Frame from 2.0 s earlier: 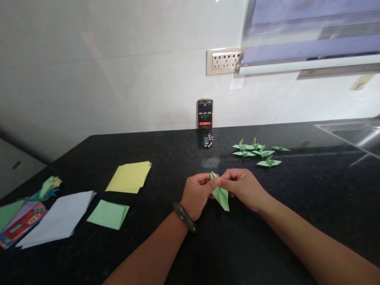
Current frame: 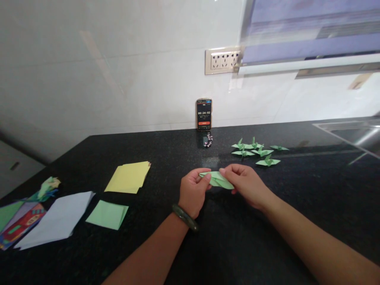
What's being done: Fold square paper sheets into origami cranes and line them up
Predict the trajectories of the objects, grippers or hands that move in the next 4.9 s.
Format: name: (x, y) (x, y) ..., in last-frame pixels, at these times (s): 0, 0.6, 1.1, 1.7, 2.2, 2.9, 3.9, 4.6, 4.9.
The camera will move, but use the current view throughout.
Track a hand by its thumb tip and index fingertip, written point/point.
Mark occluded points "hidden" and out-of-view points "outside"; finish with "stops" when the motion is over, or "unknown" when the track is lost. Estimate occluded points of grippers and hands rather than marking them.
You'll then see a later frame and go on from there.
left hand: (212, 173)/(211, 170) (211, 169)/(213, 176) (219, 177)/(218, 179) (215, 174)/(214, 177) (213, 173)/(214, 177) (213, 174)/(214, 179) (210, 173)/(212, 180) (211, 172)/(211, 175) (210, 172)/(210, 175)
right hand: (220, 170)/(225, 180) (215, 179)/(222, 185) (214, 182)/(224, 186) (214, 185)/(222, 189) (215, 186)/(222, 190) (220, 189)/(219, 191) (216, 185)/(218, 190) (217, 183)/(218, 191) (221, 185)/(219, 191)

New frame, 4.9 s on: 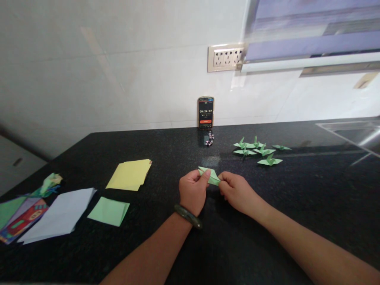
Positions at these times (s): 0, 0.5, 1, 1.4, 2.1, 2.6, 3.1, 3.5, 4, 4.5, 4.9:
partly folded green origami paper: (212, 177) (212, 177) (212, 179) (213, 181) (212, 180) (217, 176) (217, 179) (216, 180) (218, 184) stops
left hand: (211, 171)/(212, 173) (211, 169)/(212, 173) (212, 170)/(212, 176) (215, 173)/(214, 178) (212, 171)/(213, 176) (219, 177)/(216, 178) (224, 179)/(214, 169) (220, 176)/(220, 172) (223, 182)/(223, 184) (223, 187)/(225, 187) (224, 185)/(224, 185)
right hand: (222, 184)/(220, 190) (214, 177)/(215, 187) (216, 185)/(214, 191) (213, 185)/(214, 194) (211, 188)/(216, 192) (223, 167)/(225, 171) (217, 174)/(216, 176) (217, 175)/(218, 179) (218, 174)/(220, 177) (222, 165)/(229, 180) (220, 169)/(226, 180)

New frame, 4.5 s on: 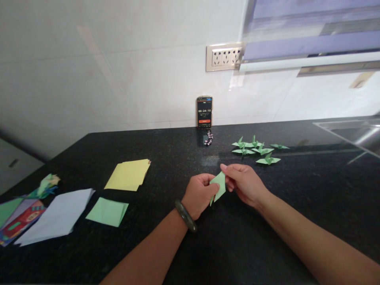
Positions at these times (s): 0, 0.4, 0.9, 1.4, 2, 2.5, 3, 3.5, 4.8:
partly folded green origami paper: (218, 186) (218, 185) (216, 175) (214, 176) (214, 179) (212, 183) (213, 185) (217, 184) (215, 175)
left hand: (221, 186)/(223, 186) (223, 184)/(222, 184) (219, 176)/(218, 171) (216, 174)/(217, 174) (216, 173)/(218, 168) (218, 175)/(216, 175) (218, 175)/(215, 177) (223, 179)/(223, 185) (219, 176)/(218, 181)
right hand: (220, 165)/(228, 179) (219, 168)/(225, 179) (217, 174)/(218, 172) (217, 174)/(219, 172) (217, 174)/(218, 177) (217, 178)/(219, 182) (214, 174)/(216, 175) (218, 169)/(220, 176) (221, 168)/(225, 172)

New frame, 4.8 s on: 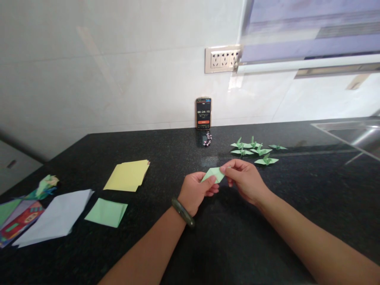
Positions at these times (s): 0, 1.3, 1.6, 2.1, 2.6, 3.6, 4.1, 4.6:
partly folded green origami paper: (214, 175) (218, 193) (217, 194) (211, 179) (209, 181) stops
left hand: (217, 176)/(217, 181) (213, 197)/(217, 198) (212, 198)/(215, 195) (212, 177)/(208, 170) (212, 178)/(213, 180) stops
right hand: (219, 169)/(223, 172) (222, 192)/(227, 194) (223, 193)/(224, 193) (218, 179)/(224, 185) (219, 179)/(217, 178) (217, 190)/(213, 190) stops

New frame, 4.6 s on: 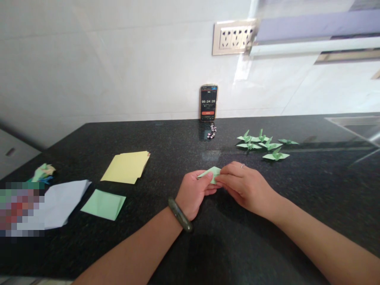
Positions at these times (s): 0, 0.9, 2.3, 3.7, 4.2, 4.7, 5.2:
partly folded green origami paper: (213, 174) (213, 174) (213, 173) (217, 174) (222, 181) (223, 185) (217, 175)
left hand: (216, 171)/(220, 175) (218, 173)/(220, 176) (223, 177)/(220, 174) (218, 173)/(221, 179) (224, 180)/(222, 189) (226, 182)/(225, 190) (222, 175)/(222, 182)
right hand: (222, 182)/(217, 185) (220, 187)/(217, 186) (223, 176)/(221, 182) (221, 176)/(227, 192) (219, 177)/(221, 176) (226, 165)/(227, 184) (221, 179)/(228, 184)

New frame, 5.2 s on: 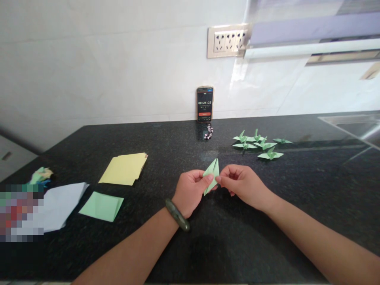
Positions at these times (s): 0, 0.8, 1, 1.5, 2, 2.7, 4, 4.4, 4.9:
left hand: (217, 175)/(217, 182) (215, 176)/(215, 183) (216, 176)/(216, 185) (217, 180)/(218, 190) (213, 176)/(212, 186) (216, 179)/(215, 187) (214, 176)/(215, 186) (217, 176)/(220, 178) (216, 175)/(221, 177)
right hand: (217, 178)/(223, 184) (218, 179)/(221, 185) (218, 179)/(218, 185) (221, 180)/(224, 189) (216, 177)/(218, 181) (215, 177)/(216, 180) (218, 177)/(215, 184) (214, 176)/(218, 173) (215, 173)/(218, 175)

